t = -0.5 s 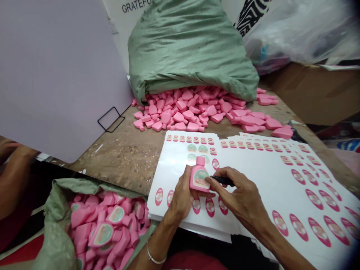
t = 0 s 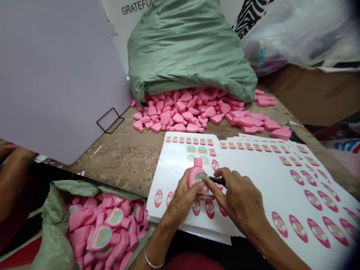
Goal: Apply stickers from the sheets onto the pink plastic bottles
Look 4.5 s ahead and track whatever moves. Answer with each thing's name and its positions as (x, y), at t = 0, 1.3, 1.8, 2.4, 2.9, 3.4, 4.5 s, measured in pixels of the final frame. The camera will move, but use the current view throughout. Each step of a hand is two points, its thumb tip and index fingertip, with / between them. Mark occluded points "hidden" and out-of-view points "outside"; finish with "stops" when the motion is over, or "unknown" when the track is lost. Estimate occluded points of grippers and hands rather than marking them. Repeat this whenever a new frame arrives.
pink plastic bottle: (197, 177) (135, 211) hidden hidden hidden hidden hidden
pink plastic bottle: hidden hidden hidden (158, 119) (161, 165) hidden (182, 160)
black pen-like tool: (217, 181) (198, 165) (178, 134) (169, 126) (181, 163) (186, 160) (204, 157)
left hand: (205, 181)/(204, 173) (131, 207)/(143, 204) unknown
right hand: (208, 180)/(217, 177) (185, 168)/(187, 163) (172, 134)/(175, 135) (159, 119)/(166, 123) (166, 165)/(175, 156) (176, 159)/(179, 159) (199, 156)/(200, 157)

